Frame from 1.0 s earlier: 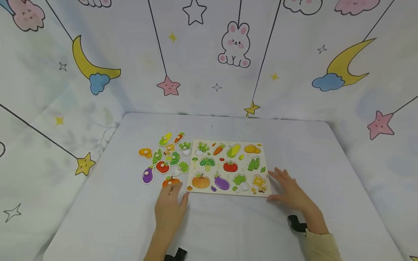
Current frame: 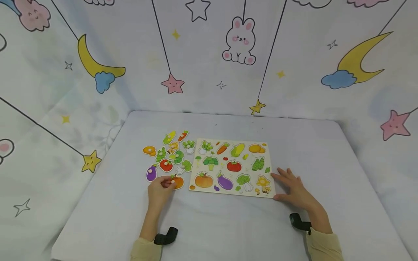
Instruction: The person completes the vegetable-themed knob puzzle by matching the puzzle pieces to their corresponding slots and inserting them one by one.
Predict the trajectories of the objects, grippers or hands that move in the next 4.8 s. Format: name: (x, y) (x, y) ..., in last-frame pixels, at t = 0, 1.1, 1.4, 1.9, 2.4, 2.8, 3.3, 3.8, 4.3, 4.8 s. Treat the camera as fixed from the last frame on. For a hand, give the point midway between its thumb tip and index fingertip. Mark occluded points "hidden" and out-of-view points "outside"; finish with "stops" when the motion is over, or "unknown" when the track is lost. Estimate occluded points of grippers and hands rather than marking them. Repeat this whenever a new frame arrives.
orange pumpkin puzzle piece: (174, 182) (200, 178) (205, 180) stops
purple eggplant puzzle piece: (152, 173) (152, 173) (152, 173) (152, 173) (152, 173) (152, 173) (151, 173) (151, 173) (151, 173) (162, 174)
left hand: (174, 182) (198, 177) (204, 179) (204, 180) (205, 181) (205, 181) (167, 167) (151, 171) (149, 171) (162, 171)

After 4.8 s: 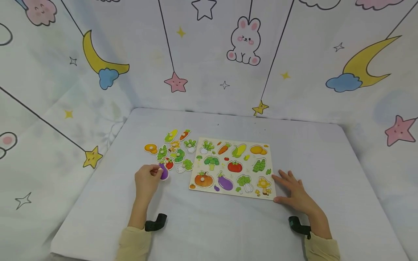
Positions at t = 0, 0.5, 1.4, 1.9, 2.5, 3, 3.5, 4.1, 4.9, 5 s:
purple eggplant puzzle piece: (163, 172) (214, 180) (226, 183) stops
green and white cabbage puzzle piece: (185, 166) (185, 166) (185, 166) (185, 166) (185, 166) (185, 166) (185, 165) (191, 163) (242, 178) (243, 179)
left hand: (162, 169) (212, 177) (226, 183) (227, 183) (216, 177) (185, 166) (184, 166) (192, 166) (241, 184) (242, 184)

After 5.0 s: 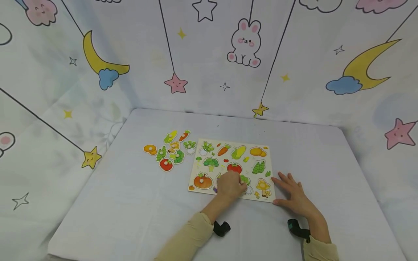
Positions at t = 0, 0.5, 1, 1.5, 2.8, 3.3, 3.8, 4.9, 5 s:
red tomato puzzle piece: (166, 165) (166, 165) (166, 165) (166, 165) (166, 165) (169, 163) (196, 162) (235, 168) (235, 168)
left hand: (241, 186) (247, 188) (247, 190) (239, 181) (167, 163) (169, 161) (197, 160) (236, 166) (236, 167)

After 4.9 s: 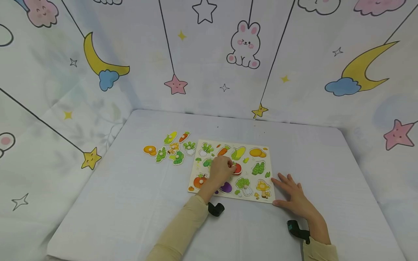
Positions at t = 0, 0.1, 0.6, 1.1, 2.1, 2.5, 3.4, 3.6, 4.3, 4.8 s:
yellow-orange potato puzzle piece: (150, 150) (150, 150) (150, 150) (150, 150) (150, 150) (150, 150) (150, 151) (151, 151) (174, 143) (223, 144)
left hand: (236, 167) (236, 168) (236, 170) (236, 169) (230, 166) (179, 149) (150, 149) (150, 149) (175, 142) (223, 144)

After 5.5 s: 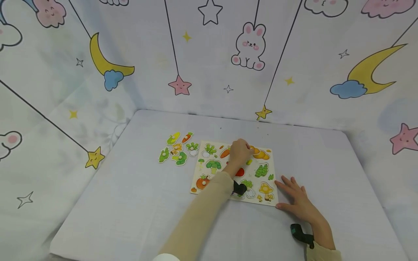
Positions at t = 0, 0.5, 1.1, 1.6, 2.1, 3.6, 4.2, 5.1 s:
yellow-orange potato puzzle piece: (253, 150) (258, 153) stops
left hand: (253, 151) (256, 155) (261, 157) (263, 153) (263, 152) (214, 135) (165, 148) (166, 152)

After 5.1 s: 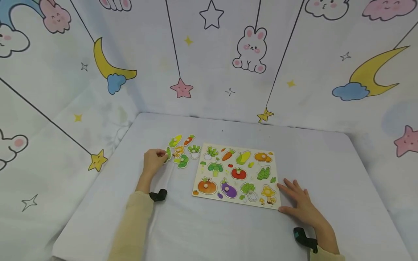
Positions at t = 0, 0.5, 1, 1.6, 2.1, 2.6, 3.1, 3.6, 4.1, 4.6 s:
green pea pods puzzle piece: (167, 154) (212, 150) (258, 163) (266, 171) stops
left hand: (168, 154) (213, 150) (258, 165) (266, 173) (266, 174) (266, 172) (224, 154) (184, 157) stops

